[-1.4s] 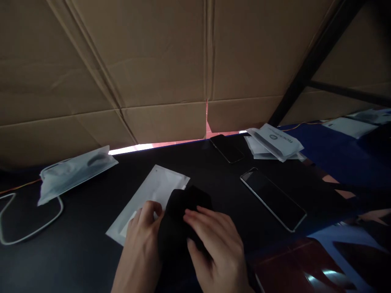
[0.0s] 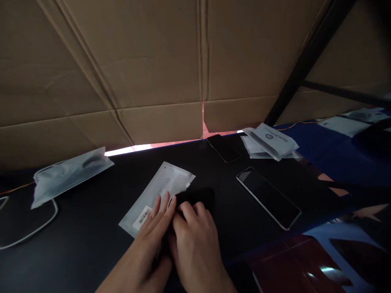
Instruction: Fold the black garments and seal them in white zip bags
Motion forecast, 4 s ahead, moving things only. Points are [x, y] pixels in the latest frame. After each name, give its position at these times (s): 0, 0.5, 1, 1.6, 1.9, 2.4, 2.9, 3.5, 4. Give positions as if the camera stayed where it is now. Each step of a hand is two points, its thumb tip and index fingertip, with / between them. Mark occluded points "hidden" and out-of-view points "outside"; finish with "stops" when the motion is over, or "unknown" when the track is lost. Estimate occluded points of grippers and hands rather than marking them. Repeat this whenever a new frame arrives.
white zip bag: [157, 199] [144, 220] [138, 226] [145, 228] [148, 231] [146, 229] [169, 227] [173, 232] [174, 242]
black garment: [194, 205] [184, 211] [177, 223] [170, 220] [170, 226] [170, 237] [175, 224] [175, 229] [172, 246]
left hand: [163, 243]/[172, 206] [156, 243]/[165, 203] [160, 241]/[163, 206] [160, 245]/[165, 205] [150, 271]/[168, 214] [157, 244]/[161, 207] [170, 249]/[170, 209] [163, 239]/[163, 206] [181, 201]/[187, 186]
right hand: [174, 225]/[167, 219] [162, 264]/[150, 262] [162, 255]/[173, 220] [157, 265]/[152, 244] [165, 255]/[147, 260] [176, 248]/[171, 226] [179, 249]/[165, 216] [180, 249]/[177, 218] [201, 212]/[198, 216]

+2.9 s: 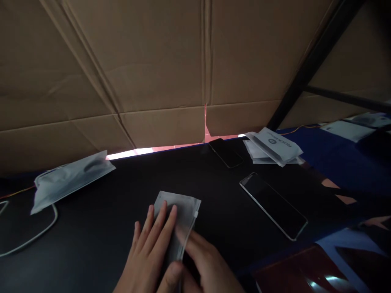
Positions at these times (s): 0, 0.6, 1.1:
white zip bag: [171, 236] [176, 241] [176, 252]
black garment: [177, 232] [177, 237] [175, 256]
left hand: [172, 259]/[173, 217] [165, 248]/[166, 213] [184, 208]/[190, 192]
right hand: [181, 259]/[167, 224] [182, 258]/[179, 225] [204, 220]/[201, 224]

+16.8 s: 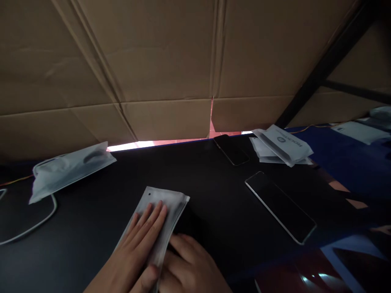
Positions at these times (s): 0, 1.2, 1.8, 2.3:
white zip bag: [154, 232] [163, 238] [168, 241] [171, 272]
black garment: [182, 230] hidden [169, 243] [168, 276]
left hand: [149, 269]/[159, 223] [145, 258]/[157, 219] [167, 250]/[166, 212] [195, 210]/[200, 213]

